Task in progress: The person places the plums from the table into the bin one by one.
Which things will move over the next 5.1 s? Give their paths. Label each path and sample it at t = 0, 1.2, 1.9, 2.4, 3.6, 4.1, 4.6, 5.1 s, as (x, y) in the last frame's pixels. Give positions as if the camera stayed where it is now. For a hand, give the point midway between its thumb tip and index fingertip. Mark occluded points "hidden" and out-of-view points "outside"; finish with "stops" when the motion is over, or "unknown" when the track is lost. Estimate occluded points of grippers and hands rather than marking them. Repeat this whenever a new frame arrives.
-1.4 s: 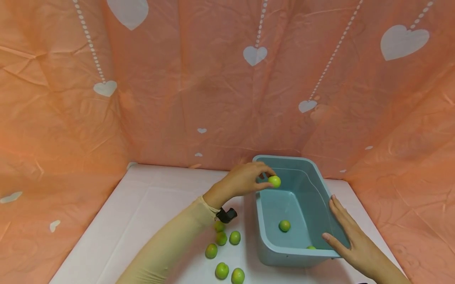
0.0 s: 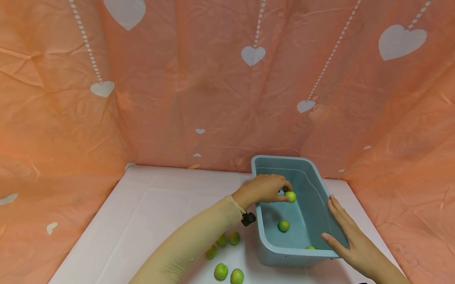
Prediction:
green plum: (290, 197) (289, 207) hidden hidden (259, 195) stops
left hand: (288, 198) (286, 210) (290, 203) (286, 196) (250, 187) (235, 194) (224, 207) (216, 218)

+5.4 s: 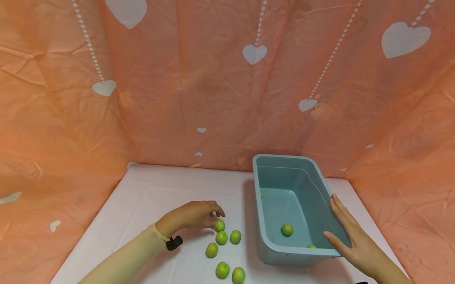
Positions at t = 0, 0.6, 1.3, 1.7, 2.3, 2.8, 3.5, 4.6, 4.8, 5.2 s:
green plum: (220, 225) (219, 225) (220, 225) (220, 221) (222, 209) (224, 199) (238, 189) (268, 184) (273, 185) (283, 189)
left hand: (217, 224) (218, 227) (217, 226) (217, 221) (219, 211) (221, 201) (235, 190) (264, 185) (270, 187) (279, 192)

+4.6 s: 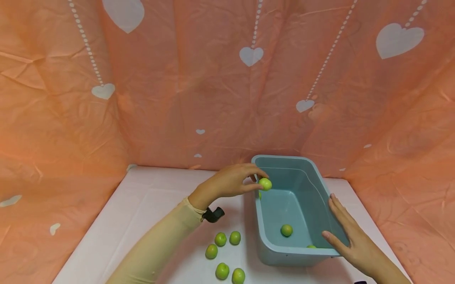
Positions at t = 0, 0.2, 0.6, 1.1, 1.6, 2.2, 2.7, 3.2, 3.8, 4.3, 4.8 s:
green plum: (265, 185) (271, 186) (280, 189) (286, 197) (292, 204) (297, 206) (294, 207) (292, 210) (295, 201) stops
left hand: (262, 185) (268, 188) (277, 192) (283, 199) (290, 205) (294, 207) (292, 209) (290, 212) (293, 208) (286, 199) (263, 191)

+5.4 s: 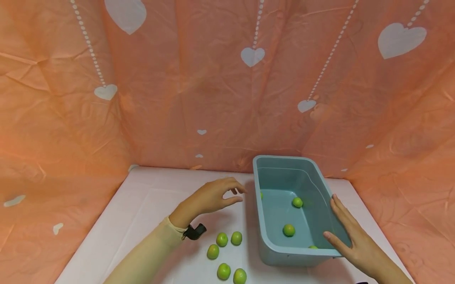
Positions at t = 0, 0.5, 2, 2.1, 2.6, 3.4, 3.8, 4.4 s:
green plum: (222, 239) (222, 239) (223, 239) (223, 239) (222, 238) (225, 221) (228, 212) (236, 200)
left hand: (241, 198) (231, 215) (221, 239) (221, 240) (220, 241) (221, 221) (225, 214) (233, 202)

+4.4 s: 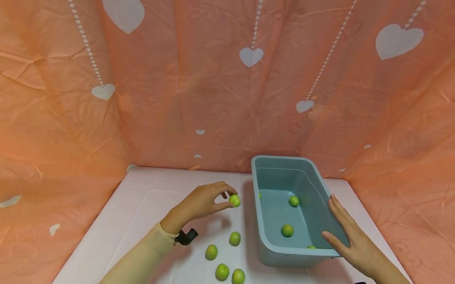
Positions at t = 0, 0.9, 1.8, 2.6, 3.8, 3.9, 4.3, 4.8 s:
green plum: (235, 200) (258, 190) (277, 193) (285, 196) (289, 204) (289, 204) (287, 206) (272, 231)
left hand: (232, 202) (255, 192) (276, 196) (284, 199) (289, 207) (288, 206) (287, 208) (292, 203)

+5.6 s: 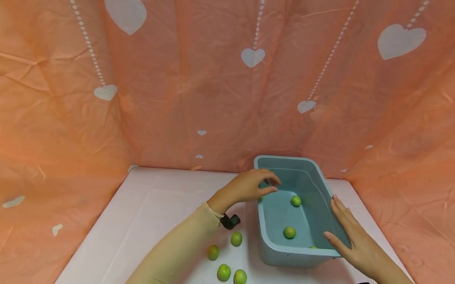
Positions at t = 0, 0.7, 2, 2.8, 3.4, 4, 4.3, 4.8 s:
green plum: (237, 239) (237, 239) (237, 239) (237, 238) (235, 229) (237, 217) (239, 210) (244, 197)
left hand: (276, 190) (251, 195) (234, 234) (234, 240) (232, 230) (233, 218) (235, 211) (241, 199)

